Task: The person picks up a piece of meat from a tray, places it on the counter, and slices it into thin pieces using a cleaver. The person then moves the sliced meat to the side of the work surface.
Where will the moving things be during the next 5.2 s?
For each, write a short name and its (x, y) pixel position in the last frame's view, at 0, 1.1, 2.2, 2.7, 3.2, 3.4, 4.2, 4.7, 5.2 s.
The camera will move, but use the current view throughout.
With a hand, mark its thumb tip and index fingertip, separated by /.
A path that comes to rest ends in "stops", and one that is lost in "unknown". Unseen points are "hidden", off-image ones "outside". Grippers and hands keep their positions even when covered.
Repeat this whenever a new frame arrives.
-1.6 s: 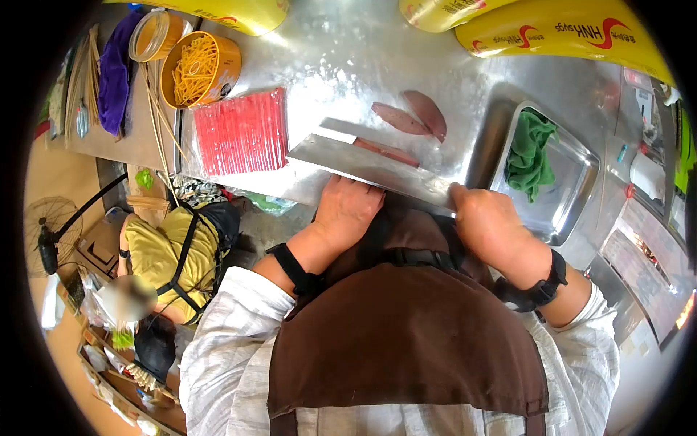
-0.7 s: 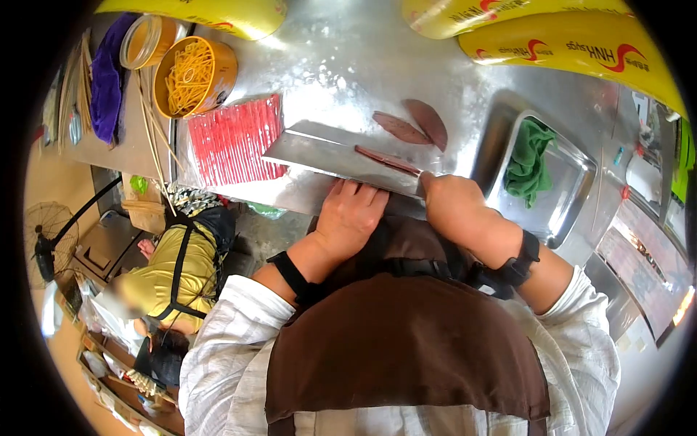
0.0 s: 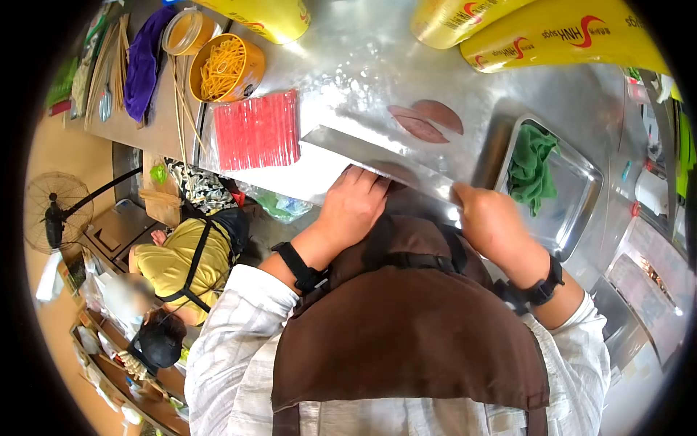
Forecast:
steel cleaver: (381, 162) (381, 177) (370, 166) (362, 152) (385, 169) (385, 182) (379, 181) stops
chunk of reddish-brown meat: (390, 174) (390, 160) (391, 159) (390, 170) (389, 181) (389, 163) stops
right hand: (467, 206)/(462, 198) (463, 219)/(466, 215) (455, 206)/(451, 203) (439, 189)/(440, 190) (466, 219)/(463, 210) (468, 228)/(466, 221) (463, 225)/(464, 220) stops

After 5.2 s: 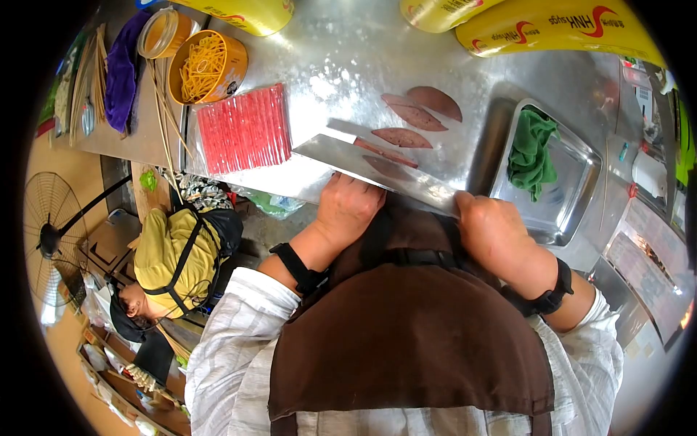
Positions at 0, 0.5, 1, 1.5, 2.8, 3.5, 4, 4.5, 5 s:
steel cleaver: (376, 171) (375, 171) (373, 169) (369, 163) (389, 161) (379, 170) (377, 168) (375, 163) (368, 157)
chunk of reddish-brown meat: (386, 154) (385, 154) (384, 153) (384, 152) (393, 177) (389, 151) stops
left hand: (379, 197)/(381, 181) (378, 198)/(380, 178) (377, 194)/(379, 182) (375, 193)/(379, 183) (385, 191)/(390, 173) (383, 193)/(385, 175) (386, 192)/(385, 173) (387, 188)/(385, 176) (384, 183)/(383, 170)
right hand: (467, 217)/(468, 211) (467, 219)/(468, 212) (462, 213)/(464, 209) (457, 204)/(456, 204) (474, 215)/(466, 198) (470, 214)/(469, 211) (469, 211)/(470, 207) (468, 207)/(469, 205) (460, 199)/(460, 200)

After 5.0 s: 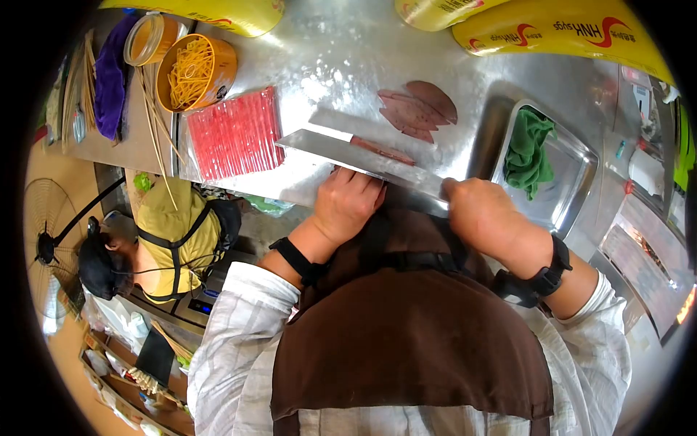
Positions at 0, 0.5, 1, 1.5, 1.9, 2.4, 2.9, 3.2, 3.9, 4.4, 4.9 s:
steel cleaver: (363, 161) (340, 149) (390, 127) (386, 172) (383, 167) (377, 160) (365, 155) (351, 148) (392, 144) (533, 160) (529, 186)
thin pointed meat slice: hidden hidden hidden hidden hidden hidden hidden hidden (419, 131) (419, 131) (415, 115)
left hand: (379, 187)/(378, 174) (375, 186)/(378, 171) (387, 186)/(390, 168) (386, 190)/(388, 174) (384, 188)/(384, 174) (385, 185)/(382, 174) (384, 182)/(382, 171) (385, 183)/(384, 172) (378, 198)/(386, 174) (400, 169)/(403, 135) (412, 133)/(408, 106)
right hand: (456, 204)/(455, 204) (428, 181)/(429, 180) (454, 177)/(451, 166) (473, 218)/(475, 213) (474, 215)/(472, 211) (471, 210)/(468, 205) (455, 198)/(455, 196) (438, 188)/(439, 188) (478, 211)/(473, 196) (529, 240)/(523, 241) (526, 251)/(521, 252)

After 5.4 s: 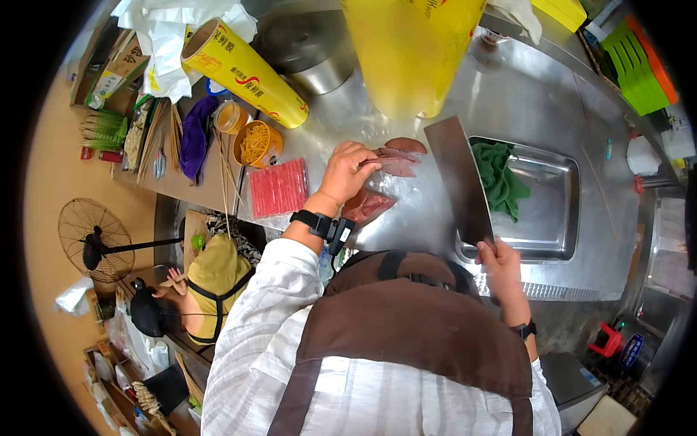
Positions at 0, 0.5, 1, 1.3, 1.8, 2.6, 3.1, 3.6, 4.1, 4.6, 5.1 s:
steel cleaver: (460, 180) (433, 186) (412, 196) (376, 205) (370, 204) (369, 198) (365, 197) (360, 196) (345, 192) (361, 187) (362, 202)
chunk of reddish-brown meat: (368, 205) (369, 204) (376, 204) (376, 205) (380, 201) (380, 200) (381, 202) (383, 205) (383, 204) (381, 210) (381, 204)
thin pointed meat slice: (381, 162) (356, 144) stops
left hand: (379, 166)/(373, 160) (365, 218)/(351, 182) (367, 225)/(361, 200) (370, 220)/(370, 207) (371, 219)/(368, 209) (372, 215)/(369, 205) (373, 213)/(369, 205) (372, 215)/(367, 208) (370, 211)/(370, 200) (368, 217)/(367, 200) (367, 223)/(368, 207)
right hand: (481, 244)/(480, 250) (461, 243)/(461, 250) (447, 242)/(451, 237) (434, 237)/(428, 228) (437, 236)/(429, 223) (436, 220)/(433, 216) (432, 217)/(429, 214) (420, 215)/(422, 215) (401, 209)/(404, 208) (418, 205)/(418, 201) (427, 225)/(425, 220)

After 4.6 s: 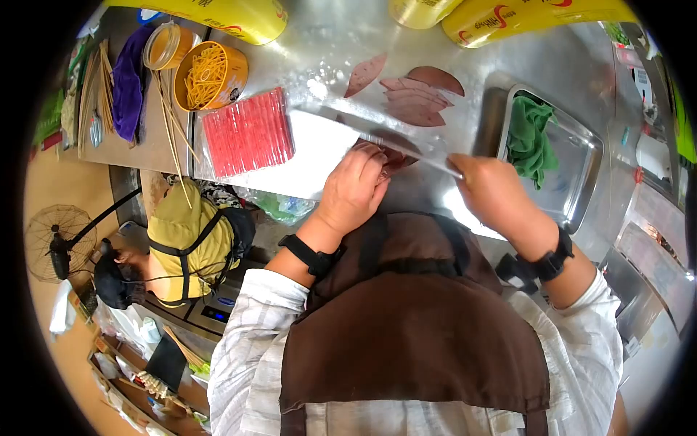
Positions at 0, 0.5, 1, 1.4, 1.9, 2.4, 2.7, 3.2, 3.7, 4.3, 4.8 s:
steel cleaver: (377, 138) (380, 164) (377, 159) (371, 155) (354, 147) (364, 120) (381, 124) (387, 161) (387, 155) (375, 149) (362, 143)
chunk of reddish-brown meat: (390, 157) (389, 147) (389, 146) (389, 144) (388, 142) (383, 151) (391, 150) (395, 144) stops
right hand: (461, 178)/(460, 170) (473, 210)/(470, 203) (470, 205)/(467, 198) (464, 200)/(460, 193) (446, 186)/(440, 177) (439, 153)/(439, 151) (465, 179)/(463, 168) (474, 212)/(473, 206) (479, 208)/(475, 199) (466, 195)/(463, 190) (455, 187)/(447, 180)

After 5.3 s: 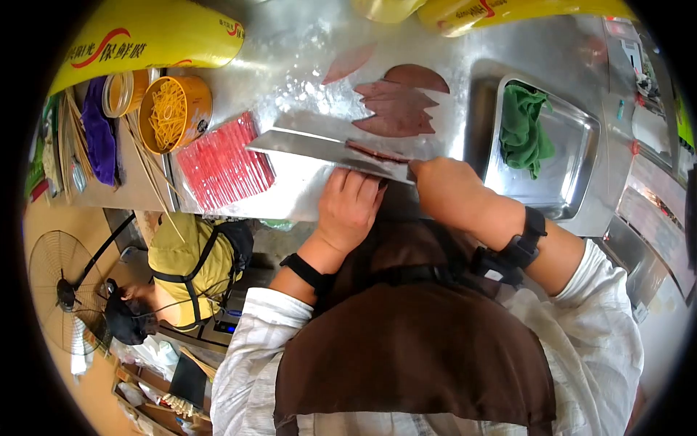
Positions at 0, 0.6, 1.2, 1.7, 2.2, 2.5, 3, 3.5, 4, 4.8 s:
steel cleaver: (332, 154) (368, 162) (371, 187) (368, 178) (358, 172) (351, 168) (334, 159) (366, 116) (373, 186) (371, 186)
chunk of reddish-brown meat: (377, 155) (377, 184) (376, 162) stops
right hand: (426, 186)/(423, 181) (468, 215)/(465, 203) (470, 230)/(470, 225) (467, 221)/(461, 214) (455, 213)/(447, 202) (448, 209)/(441, 199) (426, 195)/(427, 192) (443, 161)/(438, 146) (472, 233)/(466, 216) (473, 232)/(466, 215)

